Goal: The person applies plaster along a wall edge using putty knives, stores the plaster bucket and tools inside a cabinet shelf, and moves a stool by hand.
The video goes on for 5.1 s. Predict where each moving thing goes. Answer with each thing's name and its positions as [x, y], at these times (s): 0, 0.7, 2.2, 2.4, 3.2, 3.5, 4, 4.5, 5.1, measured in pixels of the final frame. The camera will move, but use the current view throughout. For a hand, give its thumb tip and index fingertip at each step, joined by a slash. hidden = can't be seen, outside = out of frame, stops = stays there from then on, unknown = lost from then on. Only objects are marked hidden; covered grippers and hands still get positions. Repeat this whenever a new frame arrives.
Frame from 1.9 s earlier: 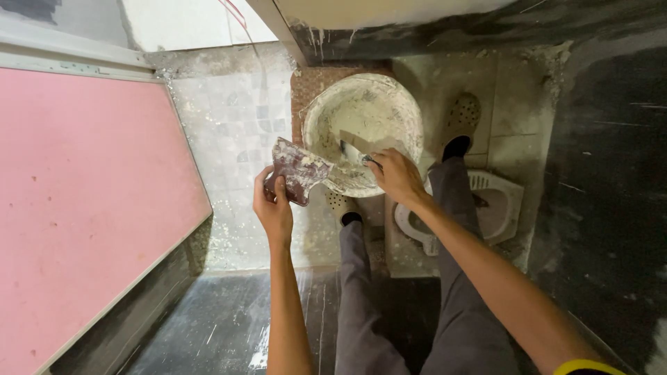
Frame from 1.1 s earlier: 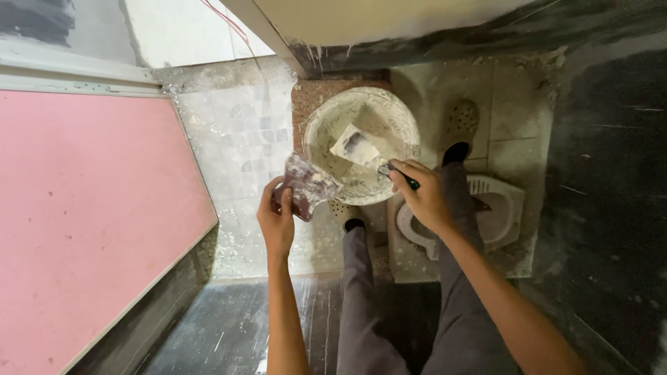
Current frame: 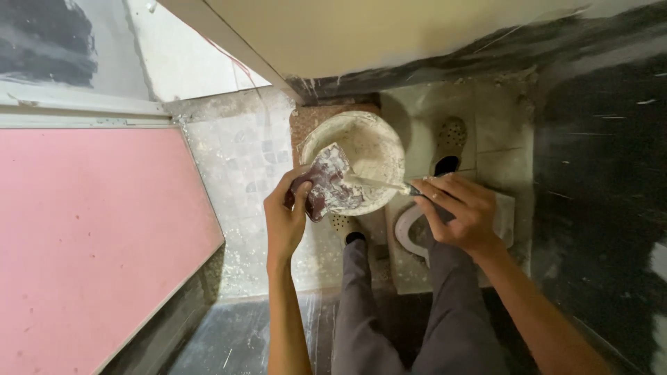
wide maroon plaster scraper: [328, 183] [320, 182] [579, 143] outside hidden outside hidden hidden hidden
putty knife with black and yellow handle: [391, 186] [392, 213] outside outside outside outside outside outside outside
left hand: [308, 183]/[309, 168] [298, 173]/[303, 165] [552, 135]/[554, 110] outside unknown
right hand: [419, 191]/[416, 181] [417, 220]/[408, 195] outside outside outside outside outside outside outside

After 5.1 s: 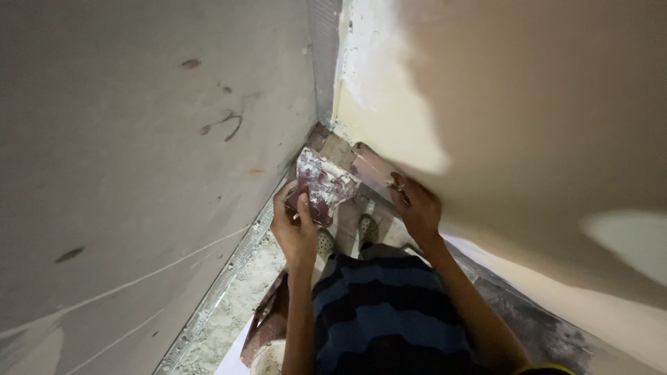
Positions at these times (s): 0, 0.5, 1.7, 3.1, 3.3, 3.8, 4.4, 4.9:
putty knife with black and yellow handle: [382, 177] [389, 174] [386, 171] [390, 172] [396, 173] [396, 177] [398, 176] [391, 171]
right hand: [389, 190]/[394, 174] [397, 190]/[403, 175] [394, 189]/[400, 176] [397, 188]/[405, 176] [402, 190]/[412, 182] [402, 193]/[409, 183] [405, 193]/[412, 185] [398, 185]/[407, 178]

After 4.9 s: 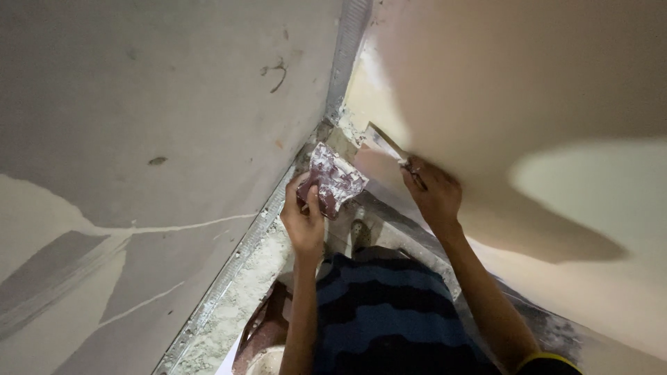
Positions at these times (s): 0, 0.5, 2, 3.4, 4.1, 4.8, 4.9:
wide maroon plaster scraper: [333, 179] [335, 183] [327, 190] [326, 206] [338, 238] [322, 318] [313, 331]
putty knife with black and yellow handle: [396, 156] [395, 158] [402, 160] [396, 163] [409, 213] [373, 293] [363, 302]
left hand: [313, 186]/[308, 173] [316, 189]/[312, 175] [307, 197]/[301, 184] [307, 213]/[304, 200] [323, 249]/[313, 234] [310, 332]/[306, 325] [303, 348]/[299, 340]
right hand: [402, 170]/[412, 162] [400, 173]/[407, 164] [408, 176]/[420, 175] [401, 177]/[411, 170] [420, 229]/[422, 215] [381, 333]/[386, 313] [376, 323]/[379, 307]

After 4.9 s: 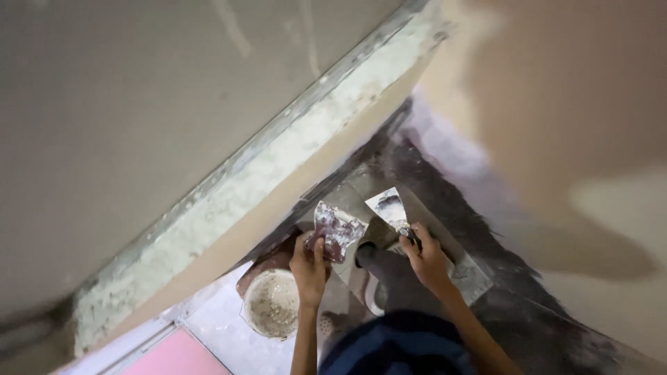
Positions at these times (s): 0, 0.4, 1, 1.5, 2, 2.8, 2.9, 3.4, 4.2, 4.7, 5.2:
wide maroon plaster scraper: [336, 230] [267, 310] [262, 331] [263, 327] [261, 326] [259, 329] [258, 330] [248, 333] [360, 185] [391, 116] [407, 73]
putty knife with black and yellow handle: [395, 216] [315, 275] [292, 289] [296, 303] [293, 302] [294, 307] [295, 307] [302, 298] [413, 194] [461, 129] [468, 76]
left hand: [321, 242]/[319, 236] [257, 323]/[255, 317] [255, 340]/[253, 338] [256, 336]/[253, 334] [254, 335]/[252, 332] [252, 336]/[251, 333] [251, 337]/[249, 334] [239, 344]/[237, 340] [344, 191]/[341, 183] [376, 120]/[370, 109] [390, 76]/[383, 72]
right hand: [403, 238]/[410, 226] [326, 288]/[330, 278] [305, 291]/[303, 289] [311, 304]/[310, 302] [305, 303]/[306, 300] [302, 308]/[306, 302] [304, 309]/[308, 304] [314, 301]/[320, 306] [418, 212]/[430, 196] [469, 147]/[476, 134] [480, 92]/[483, 85]

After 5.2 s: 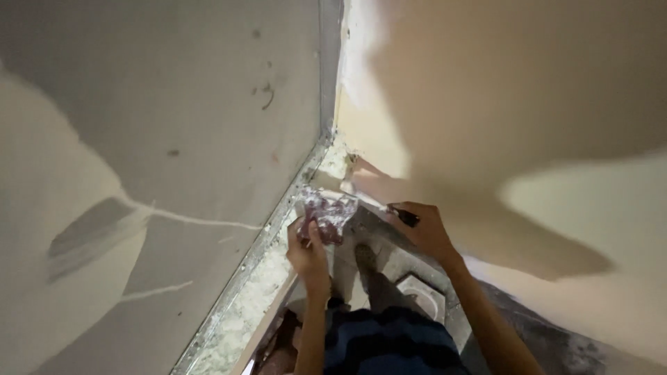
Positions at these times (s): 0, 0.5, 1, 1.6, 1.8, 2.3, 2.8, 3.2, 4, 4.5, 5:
wide maroon plaster scraper: [327, 214] [323, 206] [326, 207] [321, 205] [316, 204] [320, 200] [320, 203] [314, 203] [309, 207] [312, 212] [301, 226]
putty knife with black and yellow handle: [376, 203] [373, 182] [376, 186] [375, 189] [374, 187] [377, 186] [377, 185] [368, 185] [364, 183] stops
left hand: [314, 222]/[308, 217] [313, 218]/[306, 214] [315, 220]/[309, 215] [311, 218]/[305, 215] [308, 217]/[299, 212] [310, 212]/[301, 208] [308, 215]/[298, 210] [302, 215]/[295, 210] [298, 220]/[292, 215] [300, 223]/[293, 217] [288, 239]/[282, 229]
right hand: [389, 216]/[390, 206] [389, 186]/[391, 204] [393, 196]/[392, 208] [395, 200]/[387, 207] [392, 198]/[387, 204] [398, 191]/[391, 202] [397, 201]/[391, 203] [385, 196]/[385, 207] [381, 191]/[384, 204] [381, 189]/[375, 202] [378, 193]/[372, 202]

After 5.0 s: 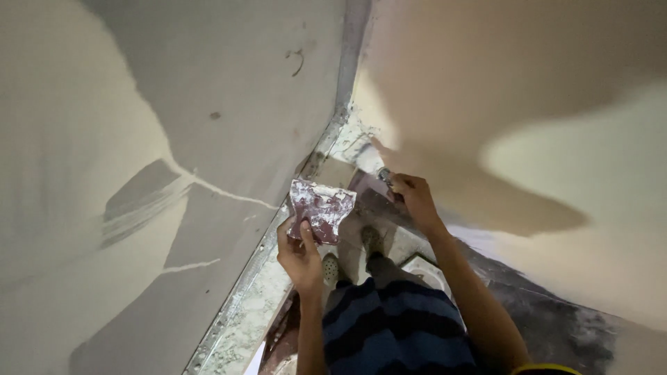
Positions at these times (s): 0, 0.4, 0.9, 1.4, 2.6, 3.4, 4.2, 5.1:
wide maroon plaster scraper: [319, 210] [317, 216] [323, 214] [337, 226] [305, 336] [286, 370] outside outside
putty knife with black and yellow handle: [375, 166] [375, 164] [381, 163] [385, 166] [349, 287] [327, 317] outside [274, 370]
left hand: [306, 224]/[299, 214] [304, 229]/[297, 220] [311, 228]/[306, 220] [327, 242]/[322, 237] [298, 358]/[291, 349] outside outside outside
right hand: [393, 175]/[386, 185] [394, 178]/[385, 185] [399, 170]/[395, 182] [404, 169]/[399, 182] [381, 301]/[379, 305] [358, 315]/[357, 317] outside [303, 365]/[297, 369]

